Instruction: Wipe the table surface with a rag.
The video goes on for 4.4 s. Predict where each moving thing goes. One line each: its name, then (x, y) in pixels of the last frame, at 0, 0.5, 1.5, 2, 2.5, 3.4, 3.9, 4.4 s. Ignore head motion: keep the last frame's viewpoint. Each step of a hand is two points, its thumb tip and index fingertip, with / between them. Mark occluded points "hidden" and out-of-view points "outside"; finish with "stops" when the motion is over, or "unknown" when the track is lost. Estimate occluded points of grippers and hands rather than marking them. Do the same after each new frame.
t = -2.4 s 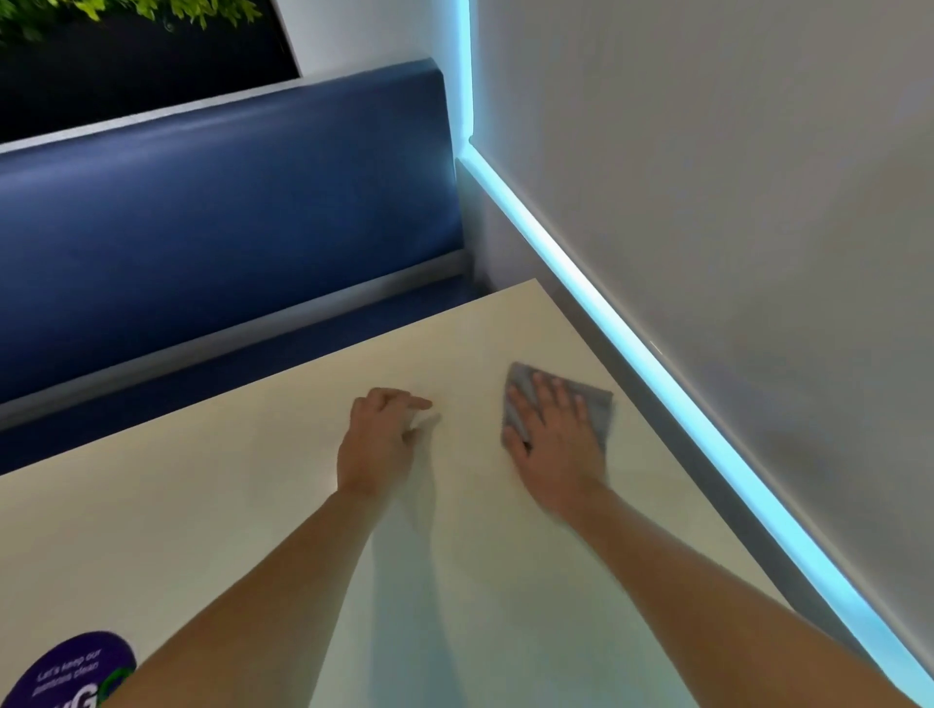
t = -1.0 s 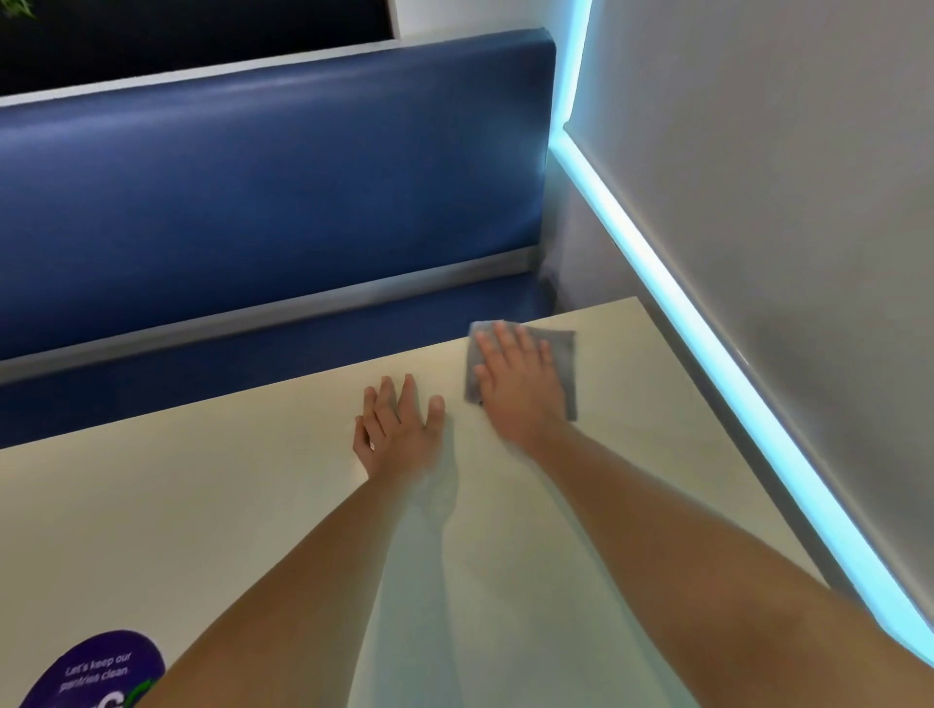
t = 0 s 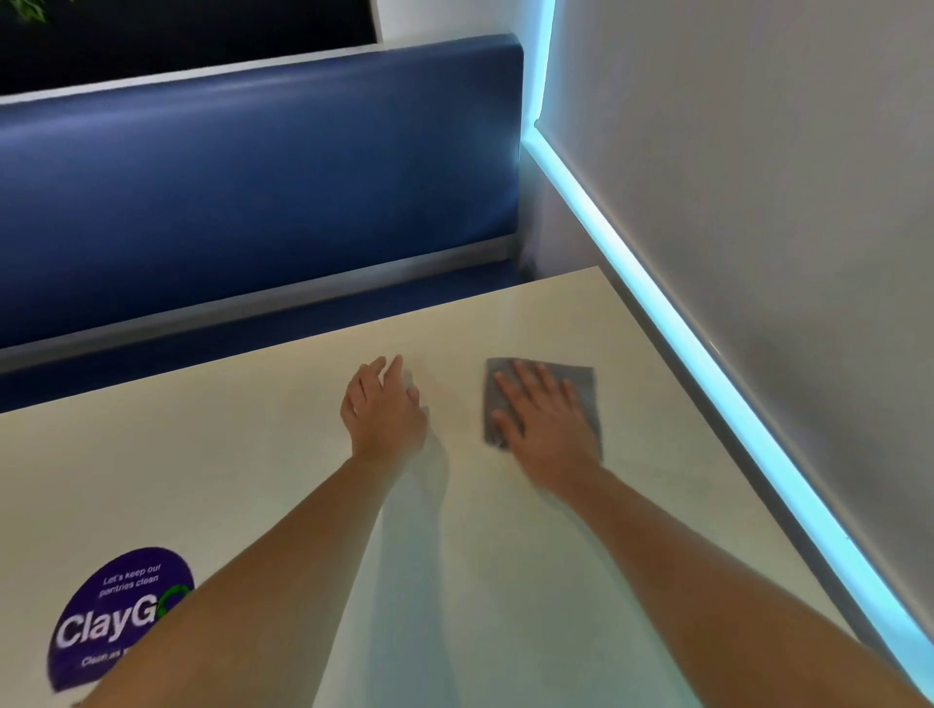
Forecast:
gray cleaning rag: (543, 409) (559, 452) (548, 606) (791, 615) outside outside outside outside
left hand: (407, 384)/(392, 352) (370, 501)/(371, 465) (408, 566)/(377, 520) (434, 637)/(394, 588) (419, 659)/(389, 599) (318, 703)/(335, 650) outside outside
right hand: (502, 409)/(501, 366) (520, 439)/(530, 395) (503, 624)/(493, 541) (736, 591)/(754, 532) outside/(592, 665) outside outside outside

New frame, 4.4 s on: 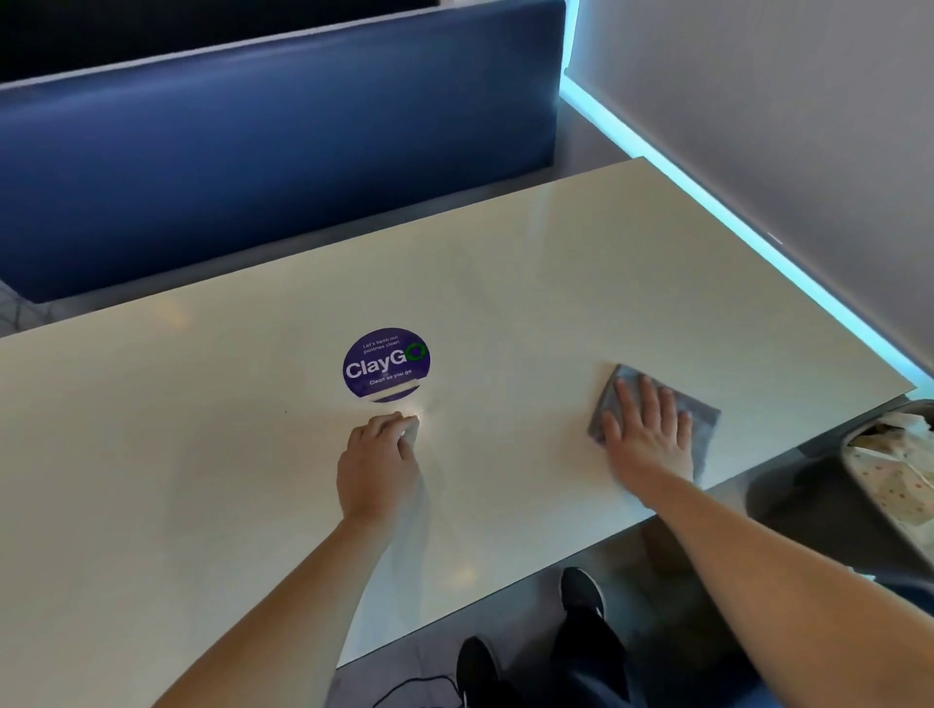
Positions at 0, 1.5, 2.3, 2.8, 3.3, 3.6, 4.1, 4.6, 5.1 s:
gray cleaning rag: (654, 425) (592, 315) (540, 269) (446, 271) (420, 260) (442, 244) (383, 253) (424, 243) (250, 290)
left hand: (397, 439)/(412, 418) (412, 361)/(386, 315) (374, 316)/(370, 322) (335, 297)/(321, 281) (333, 298)/(319, 277) (334, 300)/(317, 273) (331, 291)/(313, 269) (179, 333)/(192, 311) (160, 355)/(110, 342)
right hand: (611, 412)/(630, 375) (558, 313)/(564, 285) (517, 267)/(516, 241) (422, 276)/(410, 252) (394, 259)/(392, 234) (419, 244)/(410, 224) (352, 253)/(350, 234) (394, 239)/(401, 218) (226, 297)/(214, 274)

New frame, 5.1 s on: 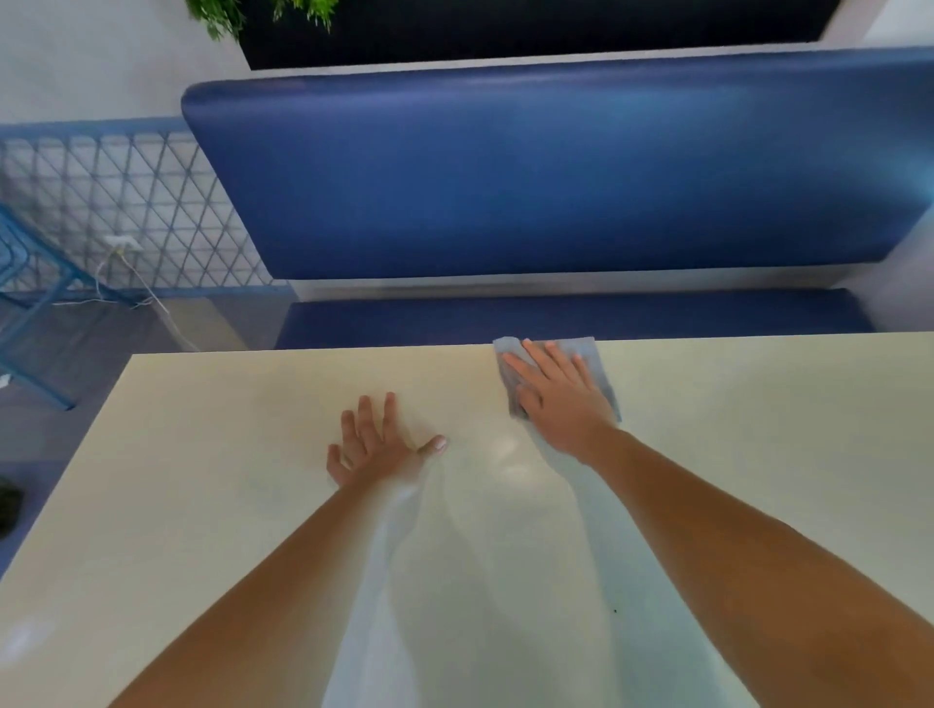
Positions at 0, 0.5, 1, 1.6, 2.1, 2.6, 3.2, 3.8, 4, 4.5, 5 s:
gray cleaning rag: (556, 380) (538, 379) (582, 399) (453, 478) (591, 528) (603, 609) outside outside outside outside outside
left hand: (438, 433)/(385, 394) (441, 433)/(387, 390) (439, 436)/(386, 390) (377, 432)/(385, 429) (309, 598)/(307, 552) (327, 634)/(309, 575) (315, 631)/(321, 569) outside/(303, 656) outside/(291, 654) outside/(293, 658) outside
right hand: (528, 381)/(516, 344) (505, 369)/(508, 334) (556, 397)/(545, 358) (412, 480)/(414, 433) (546, 516)/(560, 463) (561, 605)/(556, 541) outside/(388, 661) outside/(350, 707) outside outside outside

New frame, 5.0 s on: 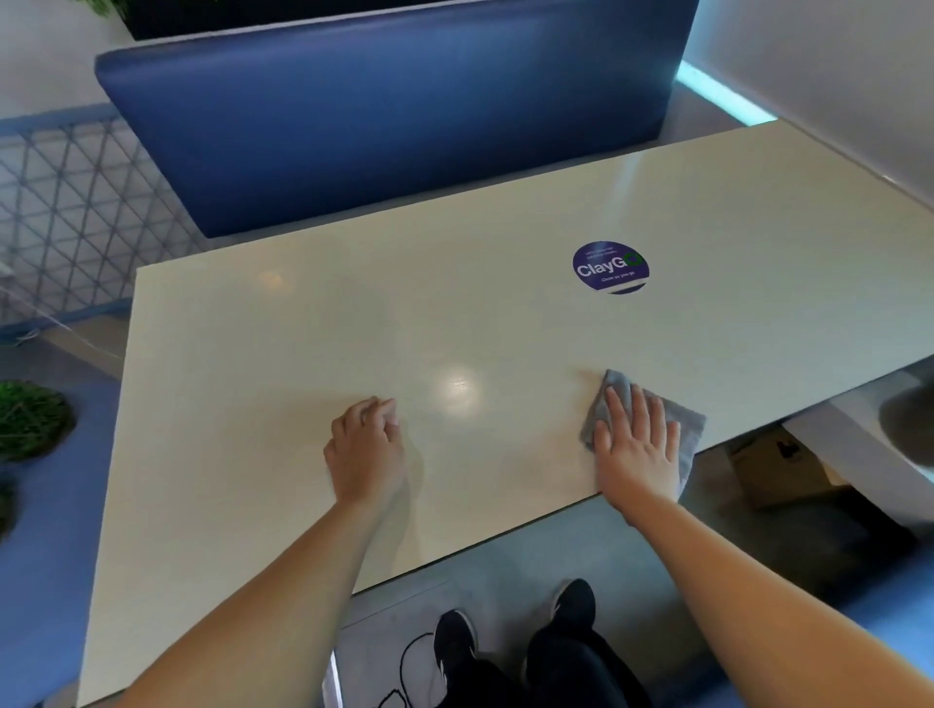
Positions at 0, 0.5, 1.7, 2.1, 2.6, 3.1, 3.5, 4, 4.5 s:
gray cleaning rag: (644, 429) (462, 462) (334, 507) (207, 531) (273, 456) (353, 399) (272, 414) (327, 367) (177, 404)
left hand: (387, 420)/(392, 403) (339, 440)/(347, 414) (90, 555)/(110, 552) (65, 512)/(110, 534) (73, 490)/(93, 535) (100, 457)/(99, 484) (84, 444)/(102, 487) (100, 418)/(89, 453) (85, 396)/(129, 432)
right hand: (605, 421)/(618, 385) (429, 485)/(415, 442) (294, 537)/(298, 487) (163, 563)/(155, 518) (234, 470)/(249, 425) (327, 404)/(330, 365) (226, 426)/(245, 393) (300, 372)/(303, 337) (131, 414)/(143, 379)

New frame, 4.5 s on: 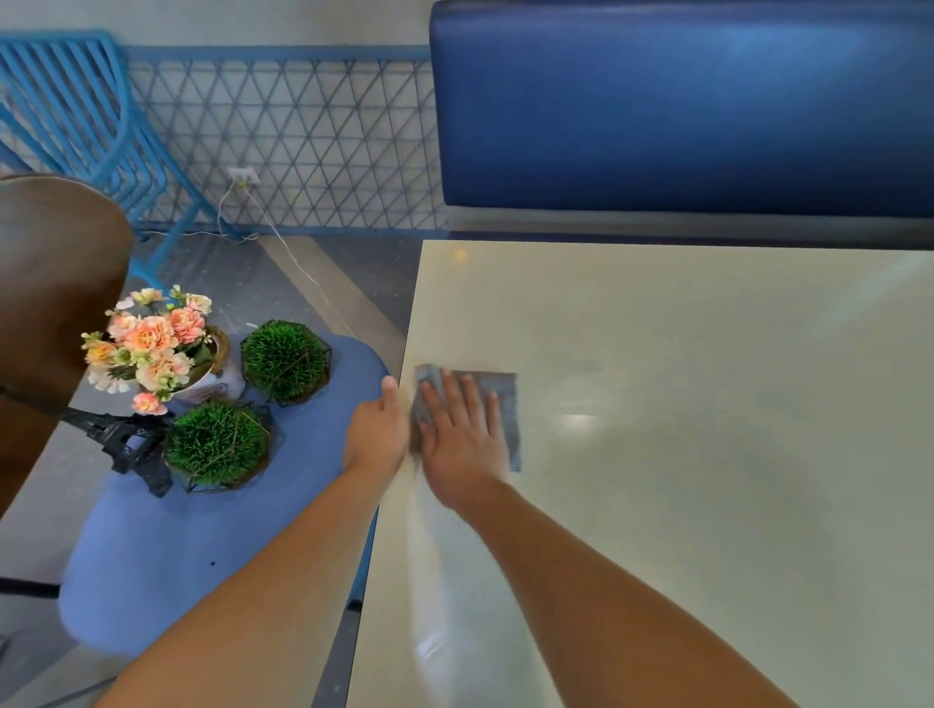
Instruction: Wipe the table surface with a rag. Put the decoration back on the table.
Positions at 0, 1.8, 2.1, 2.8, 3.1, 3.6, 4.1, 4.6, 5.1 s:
gray cleaning rag: (467, 418) (494, 291) (588, 269) (462, 248) (481, 274) (458, 331) (383, 398) (262, 526) (247, 553)
left hand: (385, 375)/(397, 415) (415, 276)/(421, 294) (419, 269)/(420, 290) (408, 270)/(413, 301) (420, 260)/(419, 296) (396, 329)/(420, 344) (359, 382)/(363, 392) (240, 517)/(252, 523) (205, 539)/(206, 542)
right hand: (433, 419)/(434, 374) (466, 300)/(456, 272) (560, 260)/(571, 235) (434, 257)/(424, 231) (452, 293)/(435, 274) (425, 346)/(419, 320) (410, 386)/(400, 338) (294, 490)/(301, 468) (281, 492)/(274, 491)

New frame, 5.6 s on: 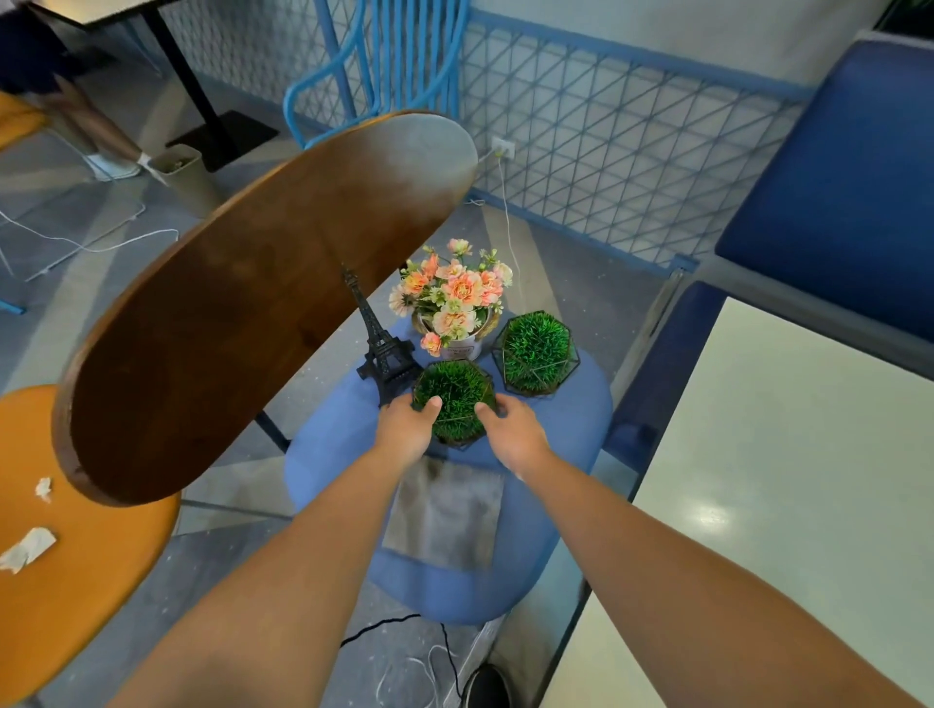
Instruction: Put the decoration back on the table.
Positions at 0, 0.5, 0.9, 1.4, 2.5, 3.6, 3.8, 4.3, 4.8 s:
green grass ball in geometric wire frame: (455, 401) (484, 402) (667, 447) outside outside outside outside outside hidden
left hand: (438, 397)/(426, 409) (478, 372)/(441, 413) (699, 439)/(654, 481) outside outside outside outside (837, 440)/(801, 466) (553, 356)/(522, 355)
right hand: (473, 400)/(483, 398) (518, 391)/(529, 385) (734, 456)/(732, 440) outside outside outside outside outside (645, 358)/(640, 344)

